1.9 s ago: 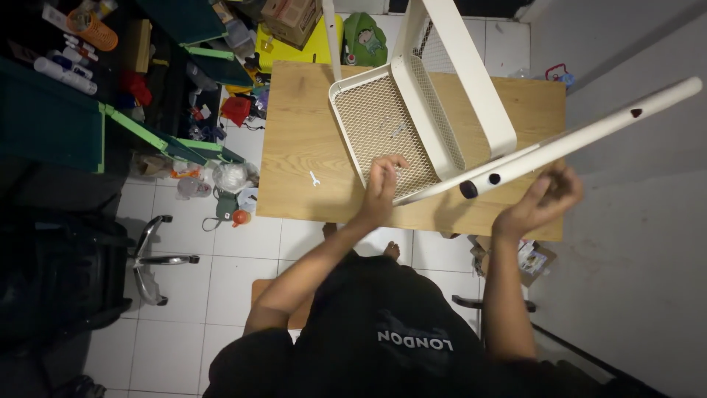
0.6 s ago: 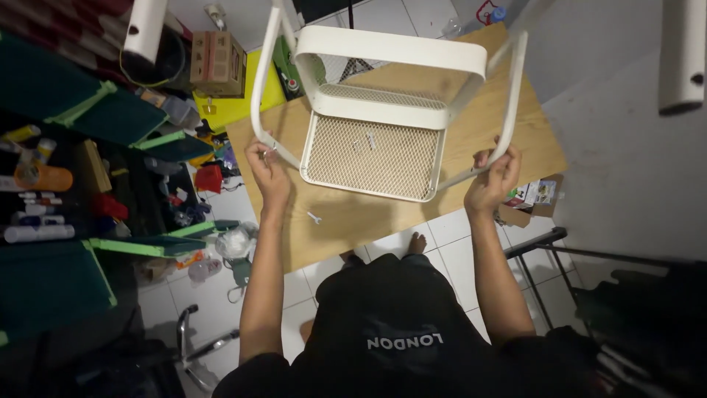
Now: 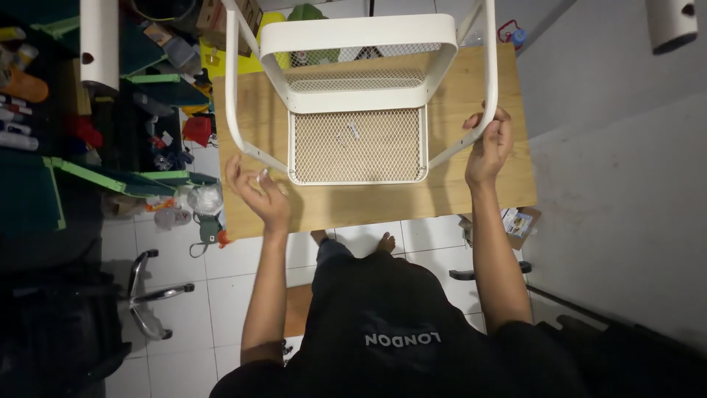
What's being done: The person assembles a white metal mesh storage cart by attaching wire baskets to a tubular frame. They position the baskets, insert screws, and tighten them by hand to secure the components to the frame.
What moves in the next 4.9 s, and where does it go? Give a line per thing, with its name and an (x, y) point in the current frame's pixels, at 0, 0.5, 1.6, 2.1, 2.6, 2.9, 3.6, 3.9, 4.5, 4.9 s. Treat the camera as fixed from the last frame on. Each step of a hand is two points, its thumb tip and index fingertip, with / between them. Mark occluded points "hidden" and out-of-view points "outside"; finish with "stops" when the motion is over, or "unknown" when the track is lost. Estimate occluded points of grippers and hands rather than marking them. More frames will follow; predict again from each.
small silver screw: (263, 175) (422, 193) (417, 181) (416, 181) (431, 170) (442, 177) (453, 174) (460, 175) (481, 161) (474, 150)
left hand: (264, 172)/(261, 173) (425, 200)/(424, 189) (417, 175)/(413, 180) (415, 176)/(410, 180) (432, 168)/(427, 173) (443, 167)/(428, 185) (452, 165)/(442, 187) (458, 168)/(454, 181) (454, 164)/(452, 169) (457, 160)/(457, 148)
right hand: (496, 120)/(486, 104) (431, 206)/(437, 190) (420, 185)/(419, 179) (420, 186)/(420, 179) (434, 178)/(433, 172) (447, 181)/(448, 172) (459, 179)/(457, 176) (460, 178)/(460, 171) (482, 163)/(483, 155) (476, 151)/(475, 143)

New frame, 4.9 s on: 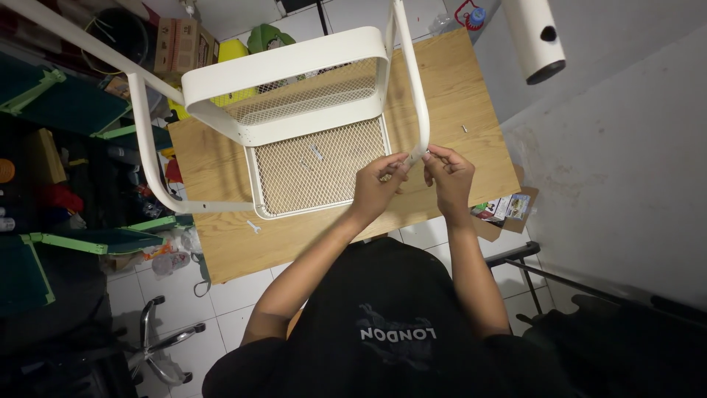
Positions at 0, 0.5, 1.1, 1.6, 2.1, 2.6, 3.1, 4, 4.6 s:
white wire mesh basket: (294, 88) (294, 88) (294, 88) (294, 88) (294, 88) (294, 88) (294, 88) (300, 95) (297, 111)
small silver screw: (426, 155) (425, 157) (428, 156) (426, 157) (432, 158) (378, 186) (365, 184) (379, 189) hidden
left hand: (407, 170)/(408, 156) (413, 172)/(415, 156) (415, 172)/(418, 155) (414, 171)/(415, 155) (412, 171)/(414, 159) (375, 192)/(377, 185) (365, 189)/(363, 183) (335, 125)/(341, 128) (339, 168)/(345, 169)
right hand: (427, 156)/(426, 147) (426, 157)/(424, 149) (429, 155)/(429, 149) (427, 155)/(424, 153) (444, 156)/(434, 153) (381, 189)/(378, 188) (364, 183)/(365, 184) (384, 192)/(375, 188) (389, 187)/(389, 190)

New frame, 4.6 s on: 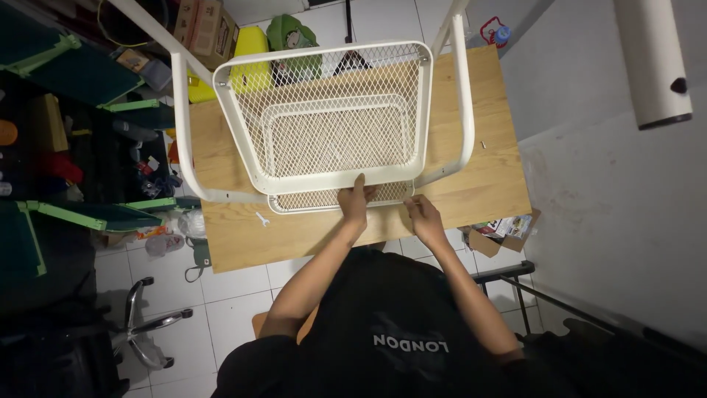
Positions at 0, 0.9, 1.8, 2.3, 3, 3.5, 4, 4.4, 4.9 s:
left hand: (360, 176)/(365, 177) (398, 233)/(390, 230) (428, 200)/(438, 178) (436, 197)/(442, 180) (437, 197)/(441, 183) (441, 197)/(438, 184) (436, 197)/(439, 179) (445, 207)/(444, 167) (445, 247)/(443, 230)
right hand: (409, 200)/(408, 203) (430, 194)/(427, 210) (461, 177)/(456, 174) (460, 176)/(455, 173) (454, 183)/(453, 176) (454, 184)/(455, 175) (451, 187)/(453, 178) (470, 184)/(461, 172) (452, 222)/(464, 198)

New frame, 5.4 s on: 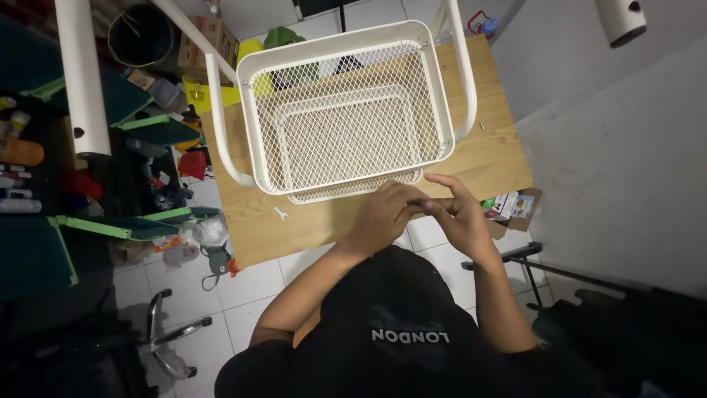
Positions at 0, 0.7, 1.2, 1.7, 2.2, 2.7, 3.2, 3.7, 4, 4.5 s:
left hand: (419, 208)/(422, 197) (445, 154)/(439, 149) (446, 143)/(445, 141) (450, 147)/(443, 147) (454, 143)/(450, 143) (451, 144)/(452, 141) (449, 141)/(448, 144) (449, 140)/(448, 145) (453, 138)/(449, 143) (457, 141)/(450, 144)
right hand: (427, 204)/(430, 177) (478, 165)/(481, 150) (459, 150)/(460, 138) (456, 151)/(460, 142) (462, 150)/(461, 145) (463, 148)/(463, 144) stops

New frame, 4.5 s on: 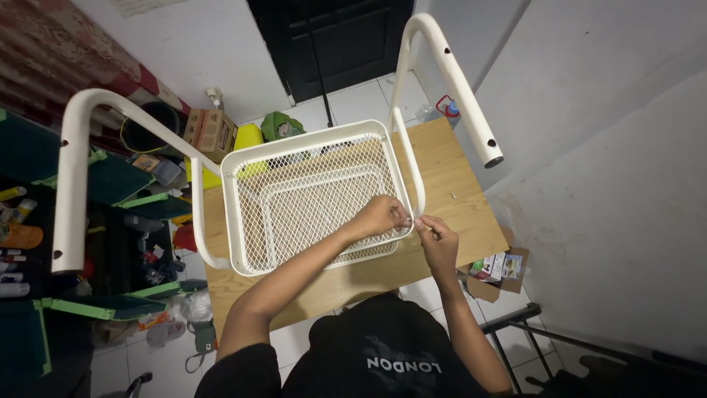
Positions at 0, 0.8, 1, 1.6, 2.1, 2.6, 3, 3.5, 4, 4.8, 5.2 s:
left hand: (409, 222)/(404, 223) (405, 222)/(405, 220) (404, 221)/(405, 220) (400, 221)/(403, 217) (403, 224)/(403, 221) (406, 224)/(405, 219) (402, 226)/(401, 226) (405, 228)/(404, 226) (402, 223)/(401, 226) (408, 272)/(413, 259) (418, 295)/(424, 291)
right hand: (418, 222)/(419, 218) (415, 223)/(416, 219) (414, 224)/(417, 220) (413, 224)/(416, 219) (404, 227)/(415, 217) (407, 226)/(417, 218) (408, 227)/(417, 220) (408, 230)/(417, 223) (407, 230)/(415, 223) (419, 244)/(428, 226) (431, 271)/(441, 255)

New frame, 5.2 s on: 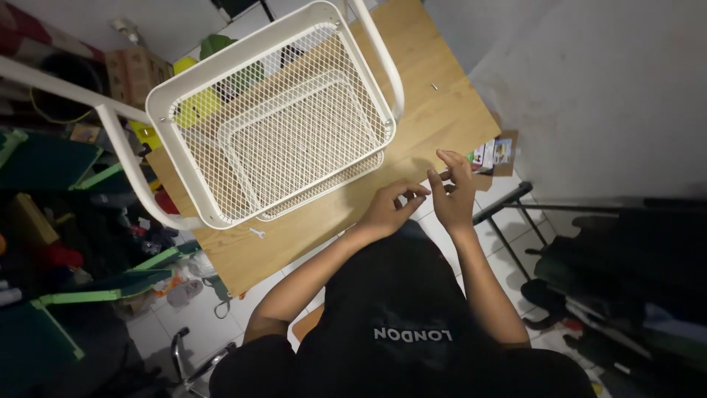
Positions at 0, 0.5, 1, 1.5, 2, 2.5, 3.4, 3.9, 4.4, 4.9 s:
small silver screw: (434, 86) (434, 86) (434, 86) (456, 99) hidden hidden hidden (403, 190) (350, 256) (327, 258)
left hand: (421, 201)/(426, 195) (440, 186)/(445, 179) (463, 127)/(464, 121) (460, 87)/(452, 80) (458, 80)/(461, 77) (455, 108)/(460, 101) (438, 156)/(436, 153) (400, 198)/(401, 191) (341, 271)/(343, 258) (320, 277)/(318, 263)
right hand: (429, 172)/(438, 152) (457, 165)/(463, 150) (480, 116)/(479, 110) (462, 96)/(460, 86) (448, 97)/(449, 95) (448, 113)/(445, 111) (437, 160)/(435, 151) (411, 201)/(408, 192) (354, 281)/(350, 273) (325, 278)/(318, 272)

